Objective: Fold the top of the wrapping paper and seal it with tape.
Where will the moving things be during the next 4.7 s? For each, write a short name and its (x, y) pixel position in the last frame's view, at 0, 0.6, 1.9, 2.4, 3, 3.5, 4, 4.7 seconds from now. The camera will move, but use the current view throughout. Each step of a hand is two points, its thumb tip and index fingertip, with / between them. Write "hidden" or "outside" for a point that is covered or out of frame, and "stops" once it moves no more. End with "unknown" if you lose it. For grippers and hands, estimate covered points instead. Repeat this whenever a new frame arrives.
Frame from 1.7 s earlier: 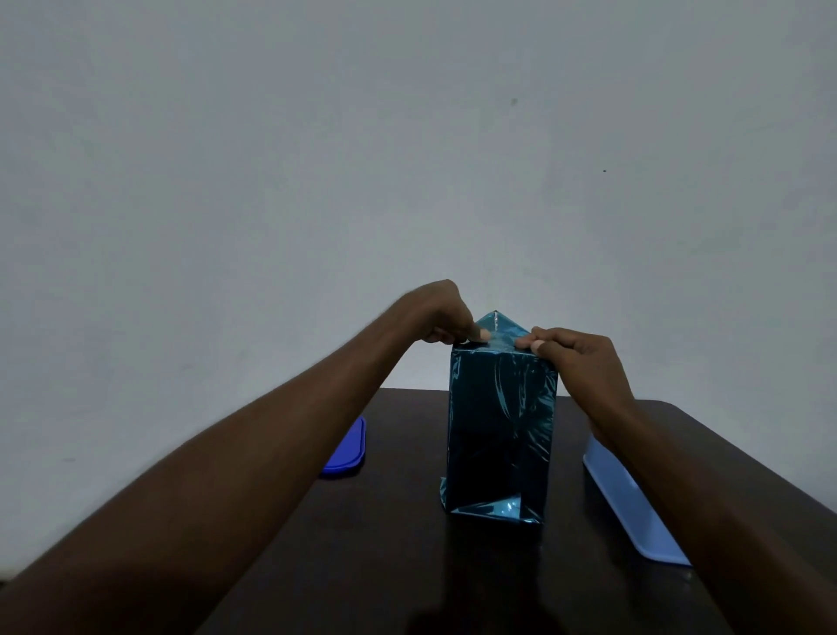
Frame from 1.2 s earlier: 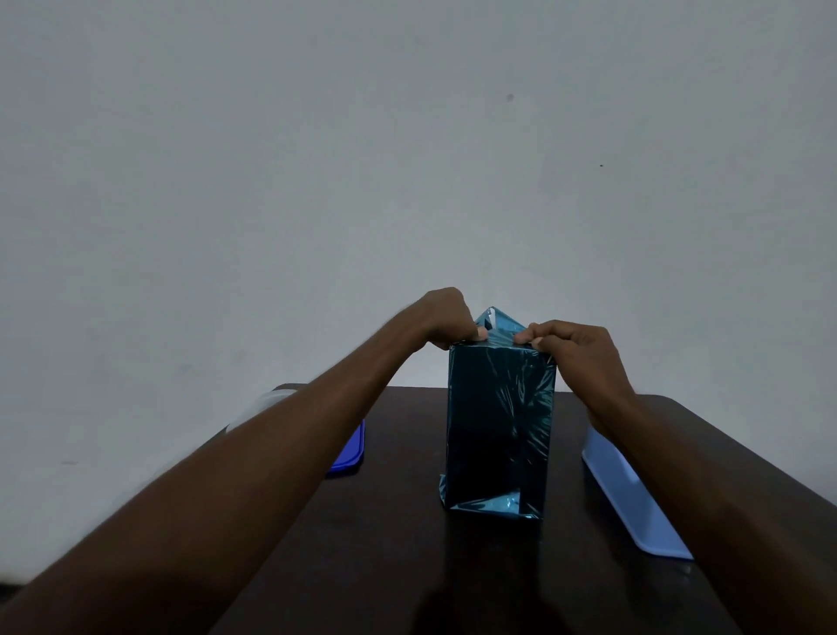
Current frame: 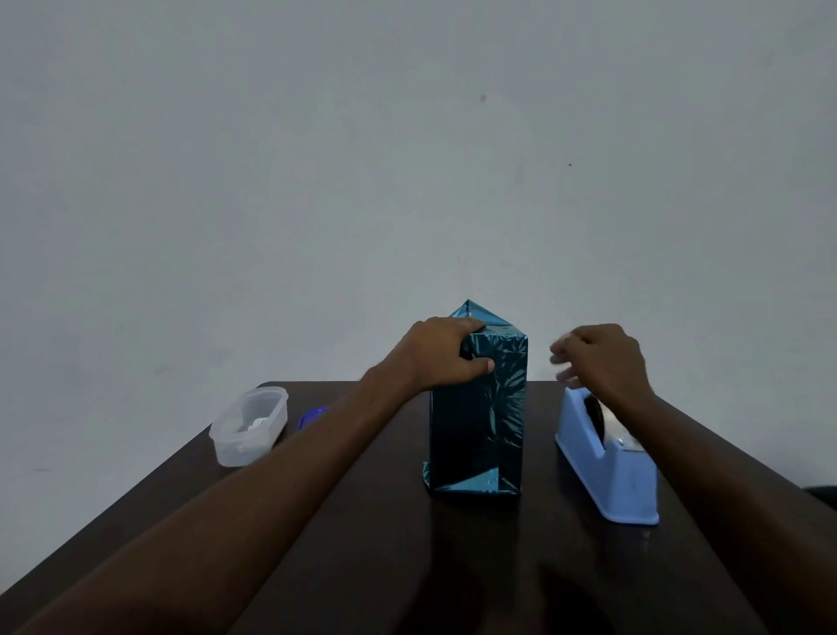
box wrapped in shiny teal paper: (477, 406) (506, 405) (515, 407) (518, 407) (518, 409) (514, 402) stops
strip of clear tape: hidden hidden (638, 455) (639, 455) (633, 468) (541, 297) (516, 325) hidden
left hand: (492, 359)/(484, 318) (516, 355)/(506, 317) (515, 359)/(507, 319) (515, 359)/(508, 319) (517, 360)/(508, 318) (514, 361)/(509, 322) (514, 361)/(510, 326) (513, 363)/(508, 330)
right hand: (566, 341)/(553, 352) (606, 435)/(648, 427) (641, 464)/(639, 480) (641, 464)/(641, 479) (633, 478)/(633, 492) (540, 290)/(553, 307) (518, 323)/(540, 326) (515, 331)/(528, 347)

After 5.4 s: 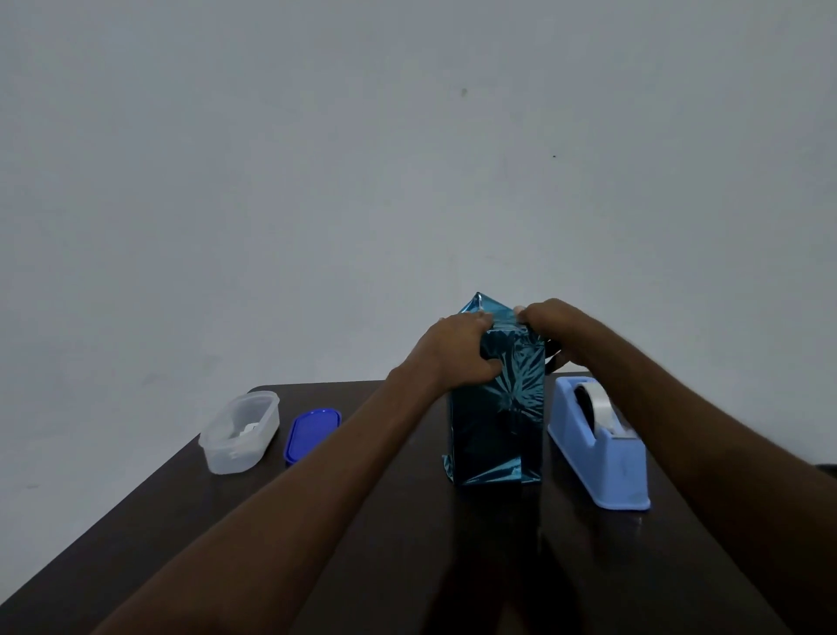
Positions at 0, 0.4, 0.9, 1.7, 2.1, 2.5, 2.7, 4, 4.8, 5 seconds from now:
strip of clear tape: hidden hidden hidden (624, 417) (634, 459) (619, 423) (551, 325) (467, 318) hidden hidden
left hand: (499, 361)/(491, 333) (499, 362)/(489, 335) (589, 394)/(579, 346) (633, 490)/(579, 381) (634, 483)/(583, 383) (570, 406)/(579, 389) (524, 308)/(531, 320) (482, 354)/(460, 329) (478, 304)/(452, 318) (479, 319)/(457, 321)
right hand: (512, 316)/(518, 340) (522, 323)/(519, 344) (613, 399)/(636, 396) (633, 417)/(637, 434) (635, 465)/(632, 483) (634, 424)/(630, 443) (563, 332)/(564, 348) (474, 324)/(491, 313) (482, 319)/(498, 325) (490, 318)/(500, 326)

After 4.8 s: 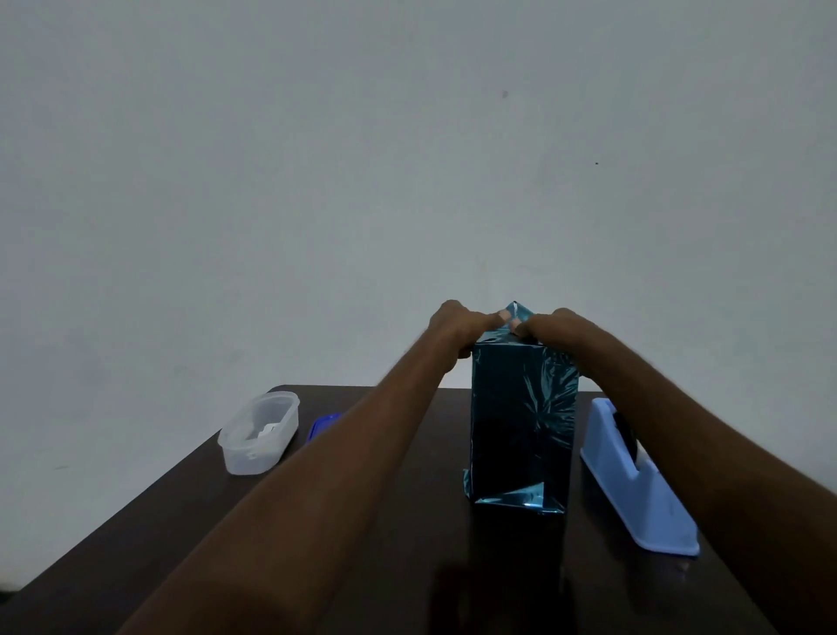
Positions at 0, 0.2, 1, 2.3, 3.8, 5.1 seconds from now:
box wrapped in shiny teal paper: (522, 420) (521, 419) (512, 432) (507, 424) (510, 435) (547, 437)
left hand: (512, 318)/(483, 331) (512, 333)/(488, 334) (478, 320)/(477, 305) (515, 313)/(510, 319) (518, 383)/(511, 331) (549, 386)/(541, 339)
right hand: (515, 333)/(532, 340) (524, 333)/(534, 342) (494, 369)/(519, 345) (537, 333)/(546, 353) (582, 338)/(561, 332) (685, 446)/(690, 451)

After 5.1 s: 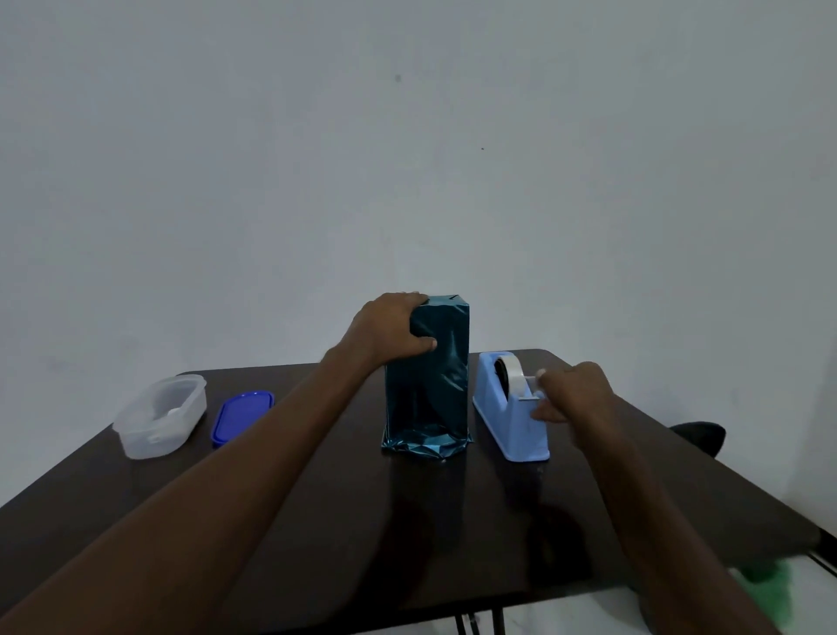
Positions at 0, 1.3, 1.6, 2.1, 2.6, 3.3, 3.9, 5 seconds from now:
box wrapped in shiny teal paper: (428, 377) (428, 377) (428, 380) (427, 378) (427, 378) (427, 378) (429, 379) (409, 362)
strip of clear tape: (531, 378) (519, 389) (445, 273) (435, 285) (421, 299) hidden hidden hidden
left hand: (435, 340)/(429, 301) (434, 341)/(426, 299) (429, 339)/(424, 296) (422, 331)/(411, 308) (418, 331)/(408, 309) (415, 292)/(397, 314) (419, 298)/(404, 304) (400, 348)/(381, 363)
right hand: (538, 378)/(542, 380) (521, 385)/(518, 394) (452, 272)/(448, 277) (436, 276)/(437, 287) (416, 297)/(431, 298) (433, 296)/(440, 307) (440, 297)/(443, 307) (433, 343)/(453, 349)

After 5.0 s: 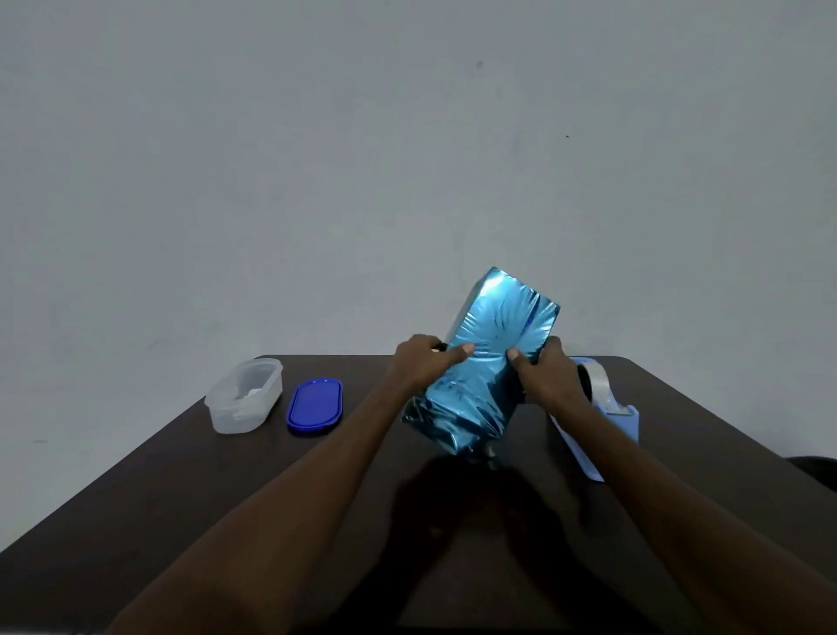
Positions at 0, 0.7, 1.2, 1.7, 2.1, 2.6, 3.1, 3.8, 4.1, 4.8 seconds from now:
box wrapped in shiny teal paper: (484, 363) (443, 356) (454, 362) stops
left hand: (476, 348)/(454, 362) (472, 275)/(467, 240) (504, 289)/(485, 279) (519, 239)/(491, 247) (502, 255)/(494, 254) (418, 275)/(431, 258) (492, 282)/(472, 280) (493, 225)/(504, 214) (470, 264)/(498, 259) (449, 264)/(451, 256)
right hand: (511, 345)/(531, 352) (462, 380)/(480, 352) (475, 355)/(490, 327) (479, 355)/(491, 324) (479, 355)/(490, 324) (481, 357)/(487, 328) (478, 358)/(485, 328) (472, 362)/(481, 324) (472, 361)/(481, 322) (480, 363)/(478, 323)

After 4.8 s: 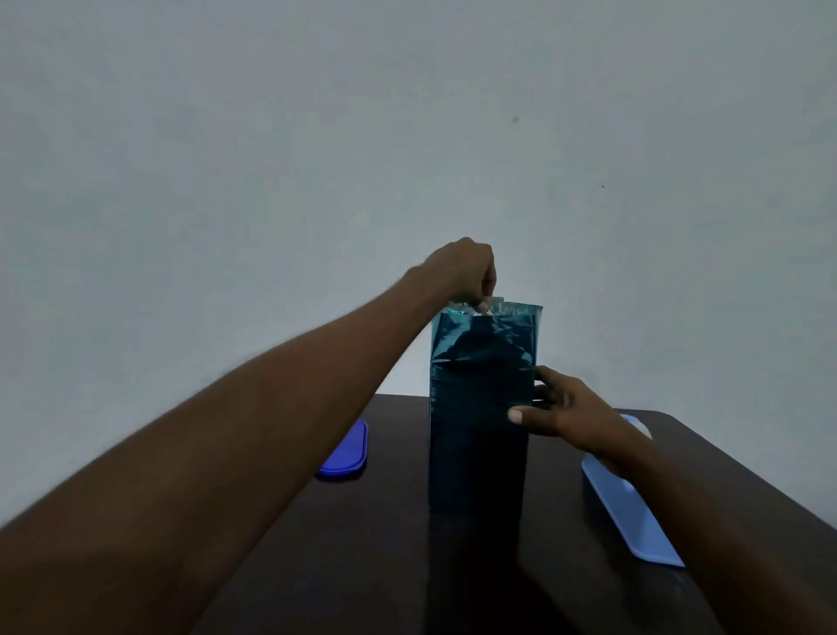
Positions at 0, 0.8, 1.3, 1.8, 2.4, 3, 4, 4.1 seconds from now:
box wrapped in shiny teal paper: (481, 408) (486, 411) (484, 413) (482, 413) (476, 423) (479, 425) (492, 427) (495, 425)
left hand: (480, 312)/(483, 304) (404, 316)/(410, 314) (447, 337)/(454, 336) (453, 337)/(468, 338) (466, 342)/(469, 338) (471, 342)/(471, 339) (493, 351)/(489, 341) (498, 351)/(492, 343)
right hand: (510, 415)/(508, 373) (513, 406)/(511, 372) (508, 399)/(502, 375) (500, 397)/(498, 376) (495, 358)/(490, 354) (497, 374)/(496, 366) (552, 343)/(541, 355) (560, 349)/(548, 358)

